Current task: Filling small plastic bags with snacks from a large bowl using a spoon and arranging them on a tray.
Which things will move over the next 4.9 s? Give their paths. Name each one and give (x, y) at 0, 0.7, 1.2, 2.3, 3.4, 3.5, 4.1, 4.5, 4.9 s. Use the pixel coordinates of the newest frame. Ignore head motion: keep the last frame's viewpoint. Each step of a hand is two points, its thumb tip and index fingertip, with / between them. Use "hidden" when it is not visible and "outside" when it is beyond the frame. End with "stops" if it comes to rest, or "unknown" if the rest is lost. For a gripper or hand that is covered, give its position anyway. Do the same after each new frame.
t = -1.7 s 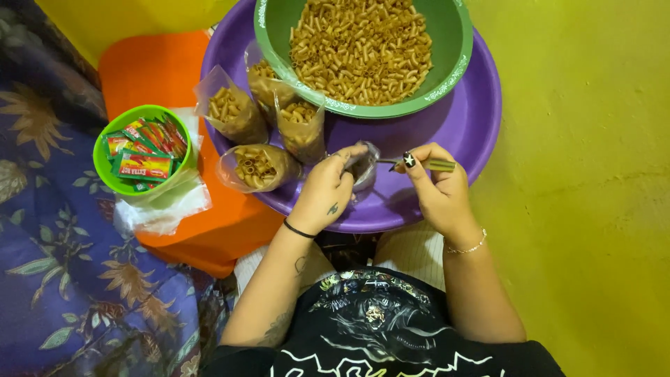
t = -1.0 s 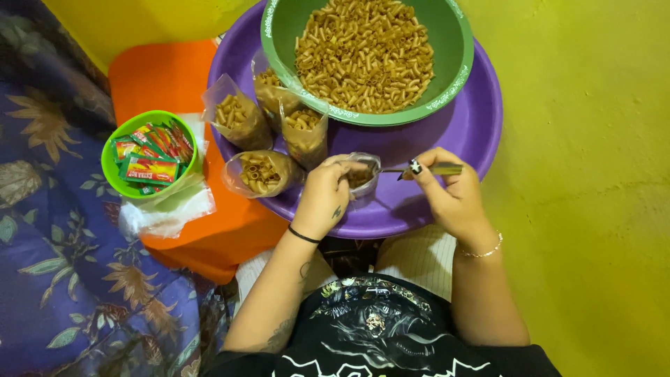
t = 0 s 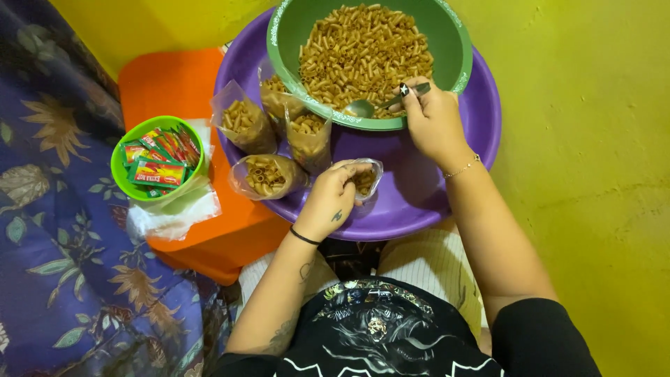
metal spoon: (387, 103) (423, 113) (411, 150) (401, 175) (415, 175) stops
left hand: (346, 184)/(371, 167) (348, 183)/(364, 168) (348, 182)/(364, 162) (345, 183)/(364, 168) (357, 184)/(362, 173) (353, 180)/(363, 167) (343, 181)/(357, 172) (347, 180)/(368, 169) (345, 179)/(365, 175)
right hand: (406, 90)/(400, 92) (455, 87)/(450, 89) (428, 136)/(422, 133) (411, 168)/(408, 179) (430, 164)/(425, 179) (420, 174)/(417, 189) (428, 164)/(425, 180) (424, 170)/(419, 185) (423, 169)/(418, 184)

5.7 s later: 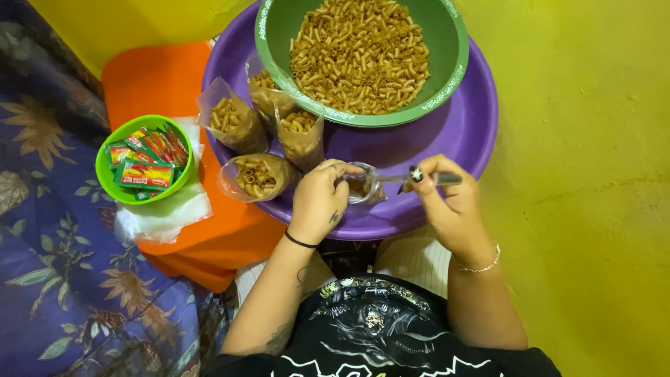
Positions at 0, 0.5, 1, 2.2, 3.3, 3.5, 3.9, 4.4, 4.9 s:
metal spoon: (402, 179) (400, 181) (404, 183) (416, 175) (400, 184) (395, 186) (397, 186) stops
left hand: (338, 185)/(360, 176) (339, 181)/(359, 173) (338, 180)/(360, 173) (337, 180)/(358, 167) (342, 180)/(357, 171) (345, 184)/(361, 176) (357, 188)/(359, 183) (349, 189)/(357, 175) (347, 185)/(348, 182)
right hand: (414, 172)/(410, 186) (409, 175)/(409, 189) (418, 176)/(415, 189) (434, 168)/(429, 179) (411, 177)/(408, 191) (403, 181)/(402, 193) (410, 181)/(407, 194) stops

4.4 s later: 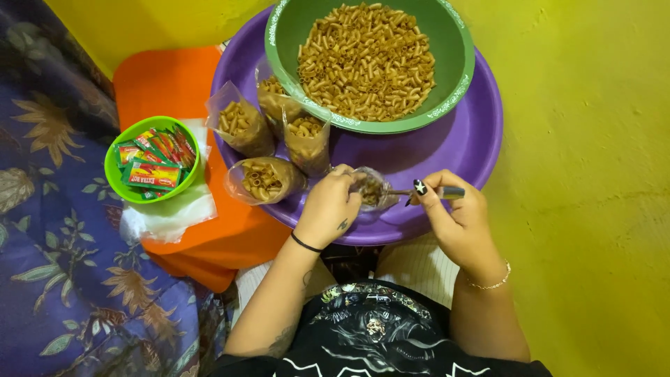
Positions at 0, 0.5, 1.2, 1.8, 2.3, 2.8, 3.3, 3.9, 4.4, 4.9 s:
metal spoon: (408, 193) (406, 194) (411, 88) (413, 101) (425, 101) (425, 83) (402, 105) (423, 98) (442, 93) (413, 106)
right hand: (422, 186)/(417, 199) (418, 189)/(414, 202) (428, 87)/(429, 87) (443, 73)/(429, 88) (464, 71)/(455, 83) (458, 83)/(443, 79) (427, 90)/(413, 96) (459, 70)/(444, 81) (482, 82)/(474, 82) (436, 90)/(423, 97)

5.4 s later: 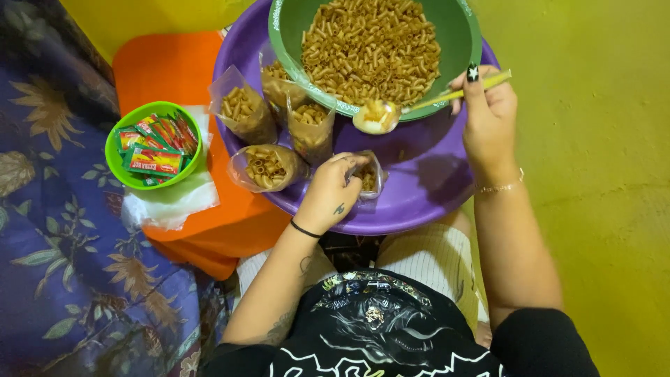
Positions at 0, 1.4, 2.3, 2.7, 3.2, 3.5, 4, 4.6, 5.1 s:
metal spoon: (432, 101) (455, 161) (391, 196) (405, 199) (453, 182) (437, 186) (424, 127) (410, 93) (435, 101)
small clear plastic snack bag: (366, 177) (364, 177) (355, 161) (357, 164) (363, 169) stops
left hand: (353, 177)/(370, 160) (353, 181)/(372, 159) (343, 167)/(355, 139) (345, 169)/(358, 141) (352, 174)/(367, 149) stops
right hand: (470, 72)/(453, 87) (494, 147)/(480, 153) (411, 203)/(401, 200) (433, 183)/(421, 190) (480, 166)/(470, 171) (464, 161)/(453, 170) (460, 144)/(448, 141) (435, 73)/(423, 82) (473, 72)/(461, 82)

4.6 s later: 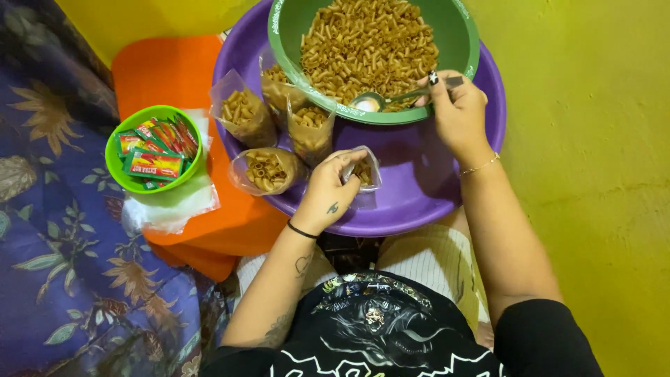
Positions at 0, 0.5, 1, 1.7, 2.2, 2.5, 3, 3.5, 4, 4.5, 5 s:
metal spoon: (408, 95) (433, 103) (441, 68) (418, 92) (427, 111) (433, 145) (412, 164) (407, 178) (402, 177) (415, 175) (423, 173)
left hand: (353, 176)/(368, 152) (351, 177)/(366, 151) (351, 177)/(367, 152) (352, 178)/(367, 152) (353, 176)/(365, 152) (349, 173)/(363, 150) (346, 179)/(365, 158) (354, 174)/(363, 163) (345, 176)/(366, 155) (343, 174)/(362, 169) (354, 181)/(363, 177)
right hand: (433, 75)/(421, 84) (471, 74)/(459, 84) (468, 67)/(459, 59) (447, 65)/(435, 75) (464, 93)/(451, 99) (448, 138)/(444, 143) (420, 161)/(421, 173) (416, 170)/(415, 185) (411, 174)/(413, 183) (428, 168)/(426, 181) (438, 165)/(435, 180)

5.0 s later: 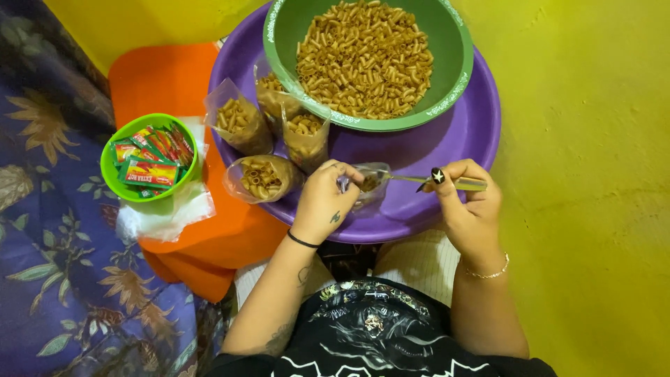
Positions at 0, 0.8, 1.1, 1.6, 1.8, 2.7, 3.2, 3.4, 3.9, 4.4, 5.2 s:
metal spoon: (419, 179) (418, 185) (421, 175) (414, 191) (421, 180) (406, 187) (412, 175) (409, 180) (428, 78) (410, 100) (423, 85)
left hand: (351, 187)/(360, 183) (354, 177)/(351, 178) (345, 180)/(348, 169) (354, 187)/(362, 181) (357, 192)/(359, 190) (344, 186)/(366, 172) (344, 182)/(362, 157) (342, 180)/(359, 153) (344, 183)/(362, 156) stops
right hand: (434, 171)/(432, 186) (429, 180)/(430, 193) (437, 168)/(436, 180) (423, 182)/(423, 194) (434, 172)/(433, 183) (412, 181)/(413, 192) (422, 170)/(422, 183) (419, 173)/(418, 184) (452, 76)/(449, 75) (437, 78)/(425, 87) (437, 83)/(432, 84)

